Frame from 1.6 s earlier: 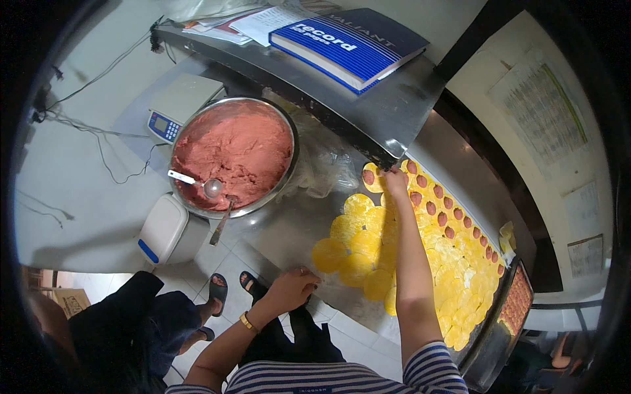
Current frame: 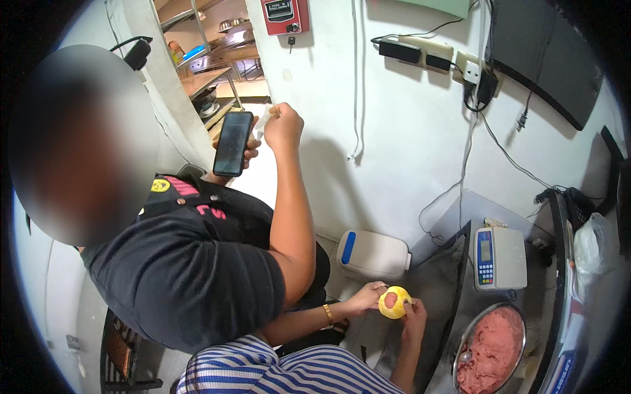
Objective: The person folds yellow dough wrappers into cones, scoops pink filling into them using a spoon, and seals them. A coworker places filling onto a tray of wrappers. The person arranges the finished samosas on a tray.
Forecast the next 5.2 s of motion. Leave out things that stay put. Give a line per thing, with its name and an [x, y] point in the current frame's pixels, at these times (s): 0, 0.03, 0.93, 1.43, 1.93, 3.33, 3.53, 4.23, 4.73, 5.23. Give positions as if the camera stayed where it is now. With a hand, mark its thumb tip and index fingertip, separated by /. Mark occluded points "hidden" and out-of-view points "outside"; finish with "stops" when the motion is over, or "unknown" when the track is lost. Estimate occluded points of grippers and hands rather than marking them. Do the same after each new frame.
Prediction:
yellow wrapper with pink filling: [394, 301] [395, 301] [415, 285] [420, 275] [417, 277] [424, 272] [422, 273] [508, 247] [503, 259] [503, 260]
left hand: [388, 289]/[391, 293] [389, 286]/[392, 291] [405, 274]/[412, 274] [408, 263]/[413, 264] [404, 265]/[411, 266] [426, 257]/[426, 258] [424, 257]/[424, 257] [416, 270]/[417, 274] [383, 277]/[383, 278] [387, 283]/[389, 280]
right hand: [406, 304]/[408, 303] [407, 302]/[408, 301] [454, 285]/[459, 282] [490, 279]/[491, 295] [484, 283]/[490, 292] [440, 275]/[438, 272] [435, 273]/[433, 269] [513, 244]/[512, 238] [519, 253]/[517, 254] [525, 250]/[525, 253]

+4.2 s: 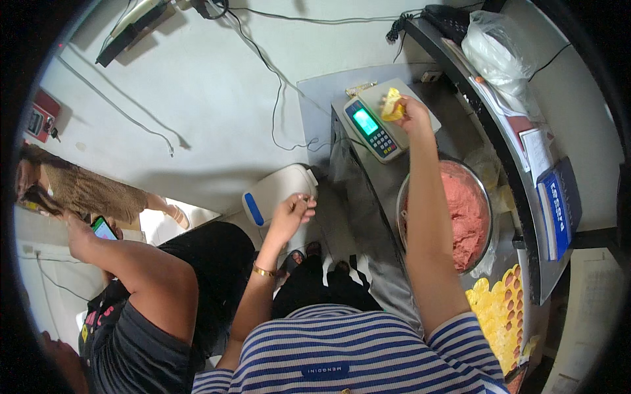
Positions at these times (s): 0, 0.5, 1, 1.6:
yellow wrapper with pink filling: [392, 105] [401, 118] stops
left hand: [303, 198]/[310, 198] [284, 224]/[287, 223] [293, 226]/[294, 221] [307, 224]/[309, 217]
right hand: [396, 100]/[390, 95] [413, 103]/[413, 104] [419, 96]/[421, 98] [402, 118]/[408, 118]

